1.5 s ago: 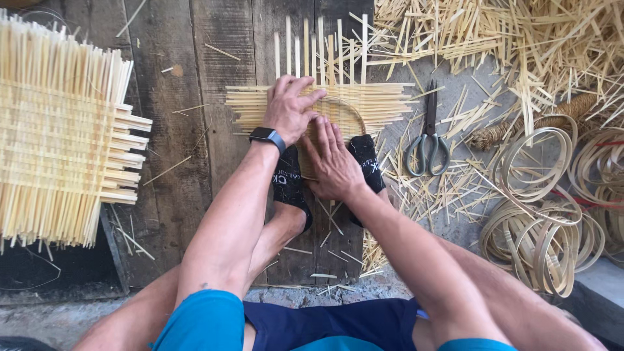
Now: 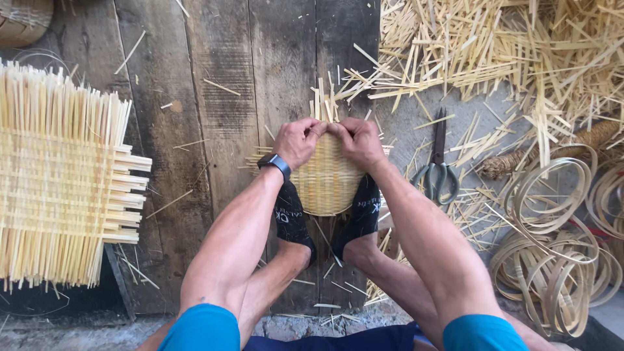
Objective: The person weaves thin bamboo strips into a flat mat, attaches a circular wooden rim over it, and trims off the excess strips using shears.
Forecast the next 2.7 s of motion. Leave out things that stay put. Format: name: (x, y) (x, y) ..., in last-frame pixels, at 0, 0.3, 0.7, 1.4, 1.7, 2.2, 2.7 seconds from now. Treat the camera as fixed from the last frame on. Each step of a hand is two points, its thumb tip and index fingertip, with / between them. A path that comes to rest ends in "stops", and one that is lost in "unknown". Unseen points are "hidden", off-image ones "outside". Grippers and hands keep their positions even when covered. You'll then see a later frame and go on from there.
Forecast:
woven bamboo mat: (326, 174) (322, 173) (325, 181) (337, 184) (343, 176) (358, 185) (346, 188)
round wooden mold: hidden hidden hidden (343, 179) (350, 174) (363, 182) (352, 187)
grey-handled shears: (438, 164) (438, 164) (438, 164) (446, 178) (444, 172) (452, 208) (505, 227)
left hand: (325, 126)/(321, 127) (323, 127)/(310, 131) (331, 146)/(314, 131) (323, 227)/(332, 226) (369, 190)/(337, 153) (361, 213)/(378, 172) (347, 211)/(364, 189)
right hand: (335, 127)/(335, 131) (346, 117)/(345, 129) (382, 121)/(367, 130) (437, 205)/(448, 200) (431, 201)/(447, 191) (429, 221)/(436, 229) (455, 233)/(449, 223)

